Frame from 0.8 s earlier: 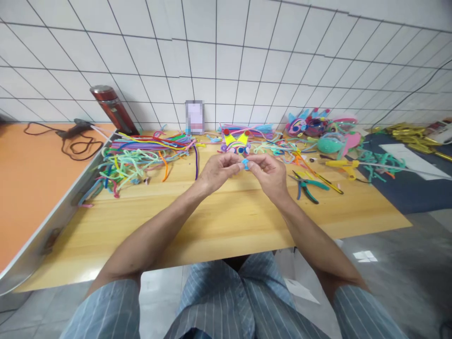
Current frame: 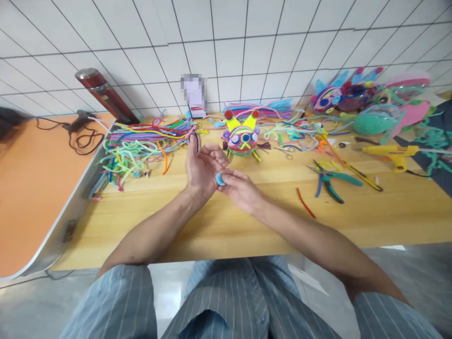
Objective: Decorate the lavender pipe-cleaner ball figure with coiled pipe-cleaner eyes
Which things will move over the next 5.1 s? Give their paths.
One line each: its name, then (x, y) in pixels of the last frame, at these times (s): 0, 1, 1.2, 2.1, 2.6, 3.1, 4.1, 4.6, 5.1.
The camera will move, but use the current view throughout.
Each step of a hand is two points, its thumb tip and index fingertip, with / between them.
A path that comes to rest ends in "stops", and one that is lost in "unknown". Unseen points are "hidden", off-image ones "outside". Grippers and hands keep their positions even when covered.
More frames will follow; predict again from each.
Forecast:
light blue pipe-cleaner coil: (220, 179) (240, 180) (237, 177) (238, 183) (238, 182) (238, 184) (237, 182) stops
left hand: (188, 127)/(211, 147) (242, 176)/(239, 180) (237, 174)/(235, 179) (238, 182)/(236, 183) stops
right hand: (224, 174)/(224, 172) (241, 176)/(239, 176) (243, 174)/(242, 172) (238, 180)/(237, 181) (239, 178)/(236, 180) (236, 180)/(235, 182) (365, 167)/(371, 166) (385, 164)/(398, 160) unknown

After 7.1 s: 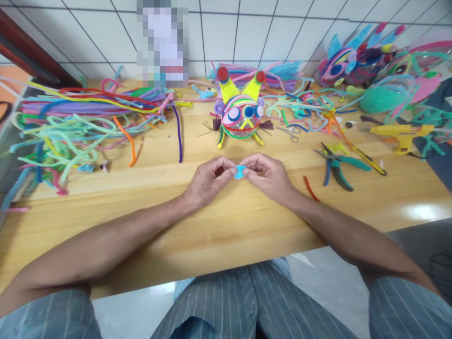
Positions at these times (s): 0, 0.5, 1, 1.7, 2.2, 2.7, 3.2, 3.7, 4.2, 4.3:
light blue pipe-cleaner coil: (239, 172) (238, 169) (240, 170) (238, 170) (238, 169) (239, 173) (239, 170) (234, 164) (233, 163) (234, 160)
left hand: (240, 171)/(235, 173) (241, 171)/(235, 172) (239, 172)/(239, 174) (243, 168)/(238, 171) (242, 166)/(236, 171) (243, 170)/(239, 174) (241, 172)/(238, 177) (229, 177)/(234, 163) (242, 195)/(240, 168) (242, 195)/(241, 166)
right hand: (240, 171)/(241, 169) (239, 170)/(239, 167) (239, 168)/(242, 166) (239, 166)/(242, 164) (239, 168)/(243, 165) (238, 171)/(250, 178) (242, 169)/(249, 176) (252, 166)/(252, 166) (250, 170)/(248, 171) (250, 170)/(247, 169)

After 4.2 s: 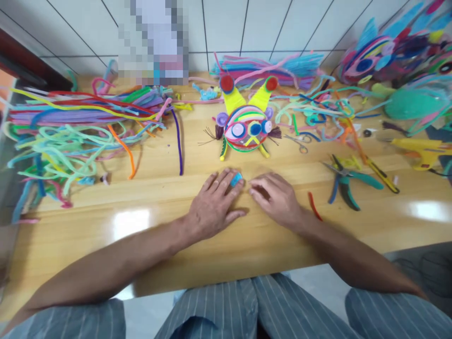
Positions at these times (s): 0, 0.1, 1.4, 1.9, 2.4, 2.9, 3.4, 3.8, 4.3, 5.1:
light blue pipe-cleaner coil: (236, 179) (237, 177) (221, 172) stops
short red pipe cleaner: (314, 207) (314, 207) (314, 207) (314, 207) (314, 207) (322, 222) (290, 182) (287, 178) (291, 185) (272, 193)
teal-handled pliers: (346, 177) (346, 177) (346, 177) (390, 199) (390, 199) (372, 213) (427, 207) (390, 192) (400, 199) (400, 199)
left hand: (244, 210)/(243, 181) (243, 209)/(244, 180) (211, 177)/(210, 153) (239, 207)/(249, 187) (242, 209)/(245, 191) (381, 217)/(345, 221) (255, 190)/(237, 203) (271, 190)/(268, 178) (272, 190)/(270, 194) (255, 195)/(248, 208)
right hand: (253, 187)/(251, 188) (254, 186)/(250, 186) (359, 176)/(353, 169) (409, 200)/(398, 197) (409, 201)/(396, 196) (391, 213)/(380, 206) (451, 215)/(439, 214) (407, 194)/(411, 201) (299, 184)/(293, 172) (299, 166)/(296, 169)

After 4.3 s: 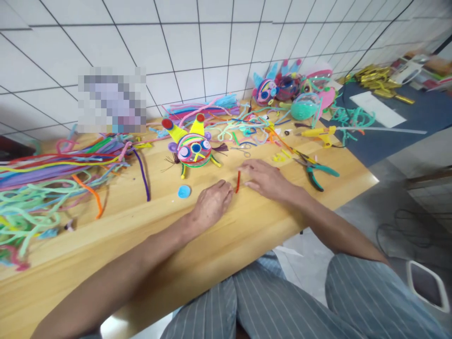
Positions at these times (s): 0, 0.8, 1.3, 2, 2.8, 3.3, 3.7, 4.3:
short red pipe cleaner: (238, 182) (219, 190) (223, 209) (255, 169) (240, 178) (230, 184) (218, 205) (224, 206)
left hand: (229, 191)/(230, 196) (213, 197)/(210, 211) (215, 214)/(215, 221) (207, 207)/(211, 215) (229, 209)/(226, 221) (232, 219)/(229, 195) (218, 206)/(221, 209) (217, 209)/(222, 206)
right hand: (247, 180)/(240, 173) (242, 167)/(242, 170) (236, 166)/(238, 170) (255, 171)/(251, 173) (238, 196)/(229, 199) (236, 184)/(230, 183) (223, 202)/(223, 203) (230, 205)/(224, 199)

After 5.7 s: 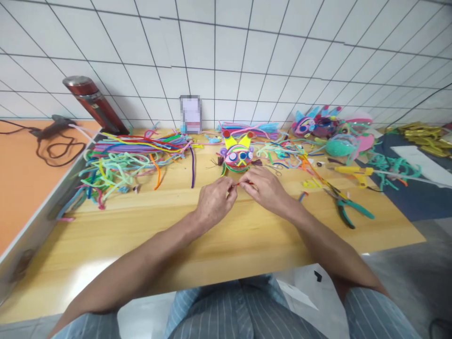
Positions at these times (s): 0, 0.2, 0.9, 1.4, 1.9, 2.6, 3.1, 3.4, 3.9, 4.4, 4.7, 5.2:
short red pipe cleaner: (237, 184) (239, 177) (244, 186) (249, 199) (246, 194) (248, 199) (244, 187) (235, 180) (228, 176) (229, 179) (231, 172) (229, 184)
left hand: (232, 188)/(236, 189) (223, 183)/(226, 185) (224, 189)/(227, 196) (231, 197)/(232, 205) (228, 192)/(227, 200) (232, 195)/(232, 201) (226, 184)/(224, 191) (220, 178)/(220, 186) (221, 176)/(223, 181) (227, 181)/(221, 186) (229, 173)/(224, 176) (227, 184)/(224, 189)
right hand: (242, 182)/(241, 186) (255, 165)/(248, 170) (275, 188)/(275, 193) (249, 197)/(244, 187) (308, 178)/(303, 172) (245, 199)/(242, 196) (233, 185)/(233, 188) (229, 180)/(229, 184) (229, 176)/(228, 180) (230, 179)/(230, 183) (232, 174)/(233, 178) (232, 181)/(232, 187)

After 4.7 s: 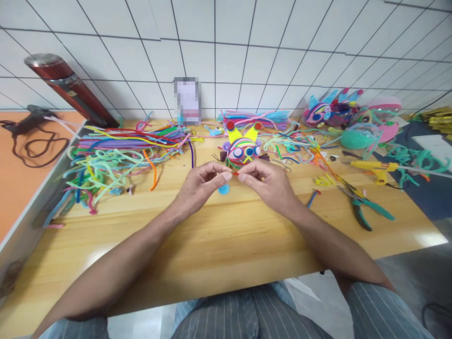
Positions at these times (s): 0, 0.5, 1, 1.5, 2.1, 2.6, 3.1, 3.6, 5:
short red pipe cleaner: (236, 174) (233, 187) (232, 178) (234, 184) (232, 183) (233, 180) (235, 194) (234, 185) (234, 195)
left hand: (234, 176)/(228, 178) (232, 188)/(228, 193) (234, 179)/(227, 182) (233, 190)/(228, 192) (234, 183)/(228, 187) (232, 183)/(226, 184) (231, 180)/(226, 183) (233, 188)/(227, 190) (231, 182)/(226, 184)
right hand: (237, 176)/(238, 180) (237, 184)/(237, 190) (232, 179)/(235, 184) (238, 181)/(239, 186) (235, 183)/(235, 187) (238, 183)/(238, 187) (229, 183)/(233, 187) (239, 186)/(240, 191) (228, 186)/(234, 189)

